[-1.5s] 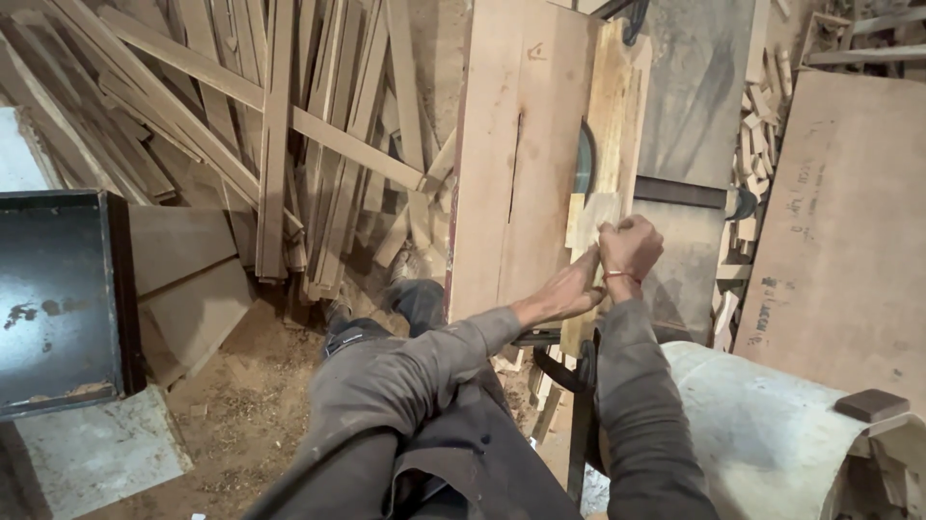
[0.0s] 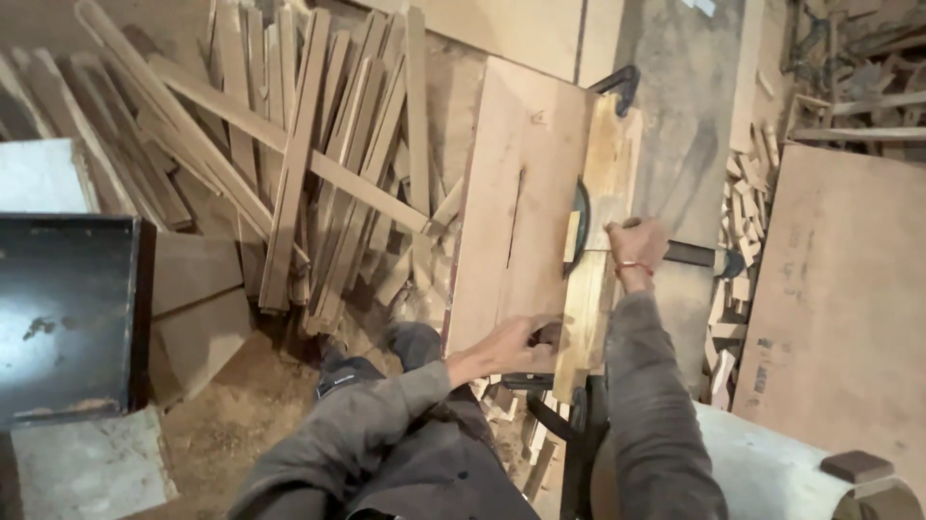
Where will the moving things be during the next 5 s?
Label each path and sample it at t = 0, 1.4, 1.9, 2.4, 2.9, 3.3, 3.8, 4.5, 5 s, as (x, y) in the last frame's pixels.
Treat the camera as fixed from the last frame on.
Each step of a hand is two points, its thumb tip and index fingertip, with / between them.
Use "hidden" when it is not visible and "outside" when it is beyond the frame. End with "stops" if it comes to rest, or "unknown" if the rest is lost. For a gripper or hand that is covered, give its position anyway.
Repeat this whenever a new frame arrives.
pale square wood block: (608, 221) (550, 384) (580, 327) (576, 322) (580, 305) (582, 290) (586, 277) (590, 265) (593, 254)
left hand: (542, 347)/(559, 319) (525, 375)/(527, 371) (563, 365)/(568, 328) (567, 375)/(569, 330) (577, 365)/(580, 317) (582, 348)/(577, 297) (586, 332)/(583, 286) (590, 335)/(590, 296) (603, 323)/(602, 276)
right hand: (611, 222)/(629, 226) (552, 395)/(555, 384) (588, 339)/(597, 336) (585, 330)/(596, 333) (589, 313)/(600, 318) (594, 297)/(604, 300) (599, 284)/(607, 286) (599, 269)/(611, 272) (602, 257)/(614, 259)

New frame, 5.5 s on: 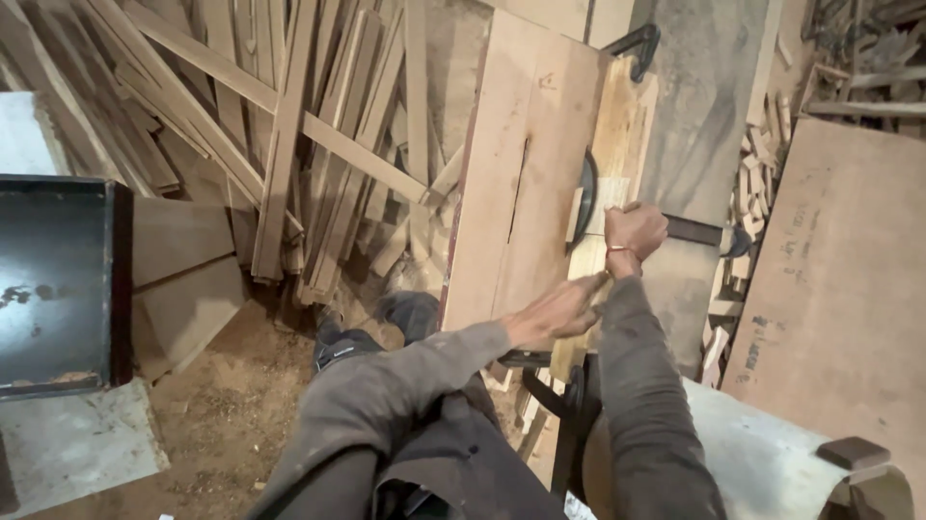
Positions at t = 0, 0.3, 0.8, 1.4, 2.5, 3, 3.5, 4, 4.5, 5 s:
pale square wood block: (611, 204) (628, 194) (552, 282) (550, 375) (586, 274) (591, 264) (591, 256) (595, 247) (597, 241) (604, 230)
left hand: (594, 310)/(606, 276) (548, 319)/(564, 288) (531, 301)/(545, 282) (529, 363)/(527, 355) (581, 330)/(584, 283) (591, 317)/(590, 265) (601, 323)/(599, 267) (602, 310)/(593, 257) (603, 304)/(597, 252) (610, 295)/(601, 244)
right hand: (608, 203)/(623, 205) (630, 200)/(647, 203) (578, 369)/(592, 350) (571, 403)/(589, 384) (593, 284)/(606, 285) (599, 268)/(613, 267) (599, 260)/(614, 260) (601, 252)/(617, 251) (603, 246)/(620, 243) (606, 237)/(622, 234)

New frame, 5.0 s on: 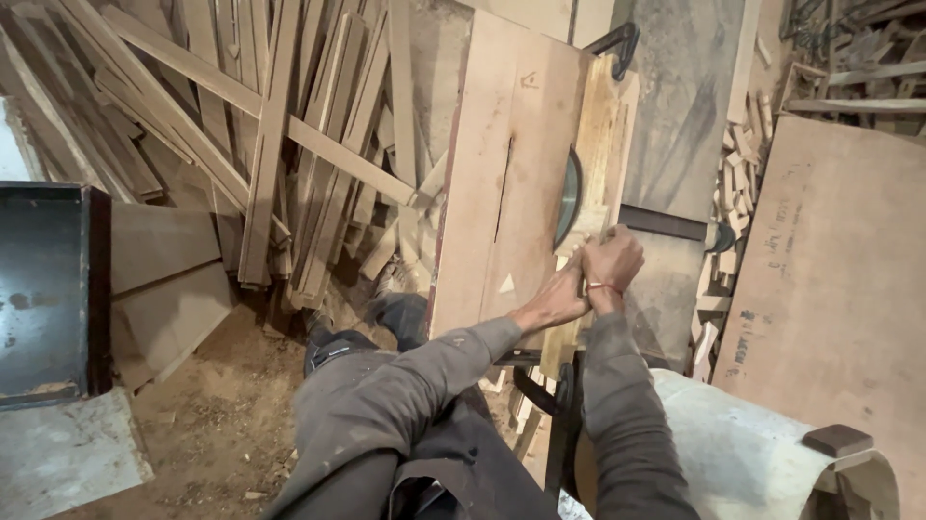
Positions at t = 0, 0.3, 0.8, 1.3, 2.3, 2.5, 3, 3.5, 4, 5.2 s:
pale square wood block: (589, 227) (595, 207) (535, 322) (526, 384) (567, 299) (567, 296) (573, 273) (577, 256) (581, 248) (586, 235)
left hand: (597, 292)/(587, 242) (601, 285)/(601, 244) (515, 338)/(526, 309) (513, 381)/(522, 366) (558, 349)/(558, 299) (562, 348)/(559, 296) (568, 338)/(575, 285) (577, 317)/(583, 267) (585, 307)/(585, 256) (602, 305)/(588, 247)
right hand: (591, 234)/(608, 231) (597, 211)/(613, 208) (553, 383)/(572, 361) (530, 428)/(543, 413) (576, 308)/(588, 309) (578, 306)/(588, 306) (584, 281)/(596, 282) (591, 263)/(601, 263) (594, 253)/(603, 253) (595, 240)/(605, 242)

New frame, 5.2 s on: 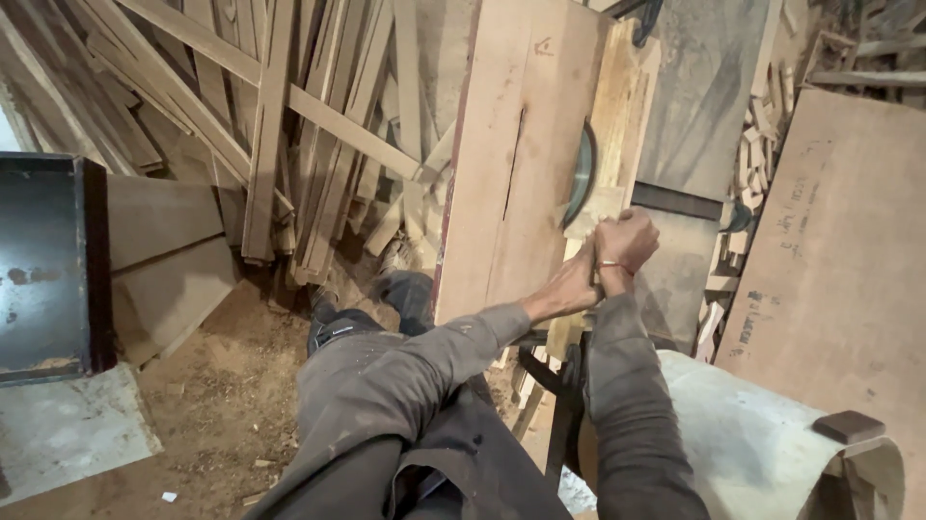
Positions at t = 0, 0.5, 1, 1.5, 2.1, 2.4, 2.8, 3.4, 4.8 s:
pale square wood block: (599, 211) (608, 188) (549, 333) hidden hidden hidden hidden hidden hidden
brown stained wood block: hidden hidden hidden hidden outside outside outside (636, 438) (560, 309)
left hand: (614, 284)/(602, 224) (619, 260)/(610, 204) (533, 326)/(542, 309) (522, 304)/(528, 293) (478, 360)/(486, 341) (479, 359)/(488, 338) (474, 354)/(482, 337) (573, 357)/(580, 372) (500, 325)/(519, 295)
right hand: (609, 217)/(618, 219) (612, 188)/(622, 187) (574, 344)/(578, 329) (545, 409)/(555, 392) (617, 503)/(626, 484) outside outside (652, 452)/(650, 431) (573, 321)/(578, 307)

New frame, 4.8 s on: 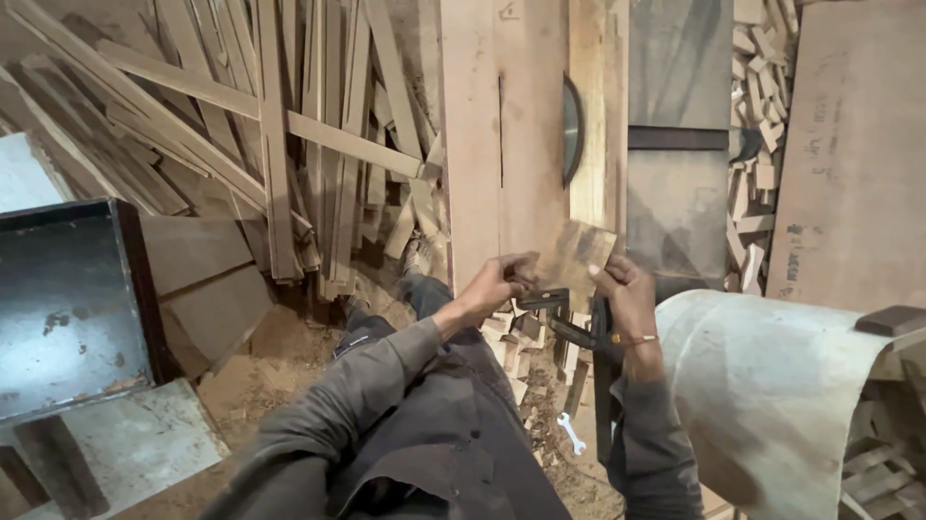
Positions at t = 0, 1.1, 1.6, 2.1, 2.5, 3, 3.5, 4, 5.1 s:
brown stained wood block: (576, 259) (590, 211) (588, 188) (587, 173) (585, 165) (588, 152) (591, 138) (598, 106) (548, 308)
left hand: (522, 286)/(535, 254) (592, 264)/(589, 222) (593, 242)/(590, 195) (598, 228)/(591, 175) (604, 233)/(594, 181) (606, 219)/(595, 165) (602, 212)/(594, 153) (589, 268)/(605, 228) (526, 313)/(531, 293)
right hand: (593, 269)/(595, 255) (599, 224)/(615, 225) (601, 196)/(616, 196) (603, 180)/(615, 180) (601, 172)/(617, 172) (604, 157)/(619, 152) (601, 143)/(615, 141) (591, 99)/(614, 114) (606, 338)/(612, 322)

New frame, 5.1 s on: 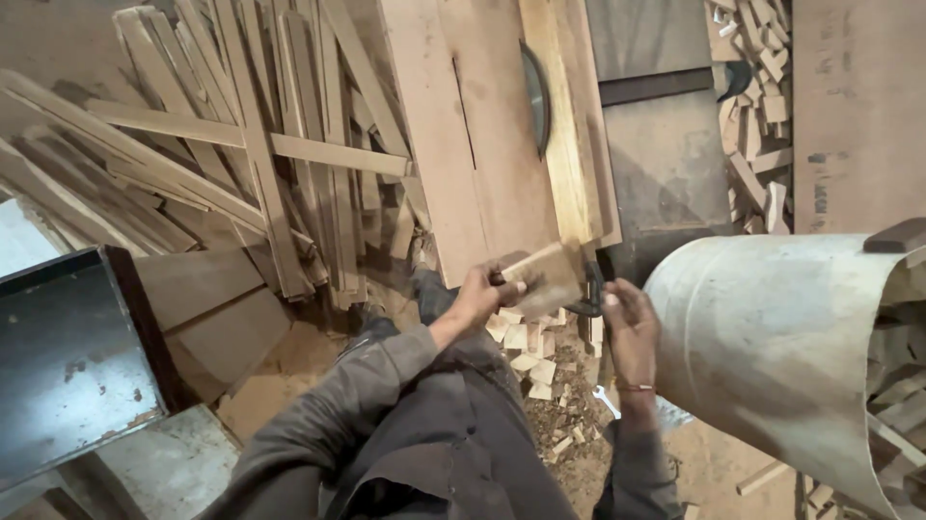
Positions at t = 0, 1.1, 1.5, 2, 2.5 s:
brown stained wood block: (543, 280) (572, 188) (570, 171) (567, 149) (566, 134)
left hand: (523, 289)/(526, 268) (573, 238)/(562, 189) (575, 229)/(562, 180) (576, 208)/(559, 157) (576, 191)/(556, 139)
right hand: (607, 301)/(612, 284) (584, 196)/(600, 195) (582, 176)/(598, 174) (582, 152)/(595, 150) (585, 135)/(593, 135)

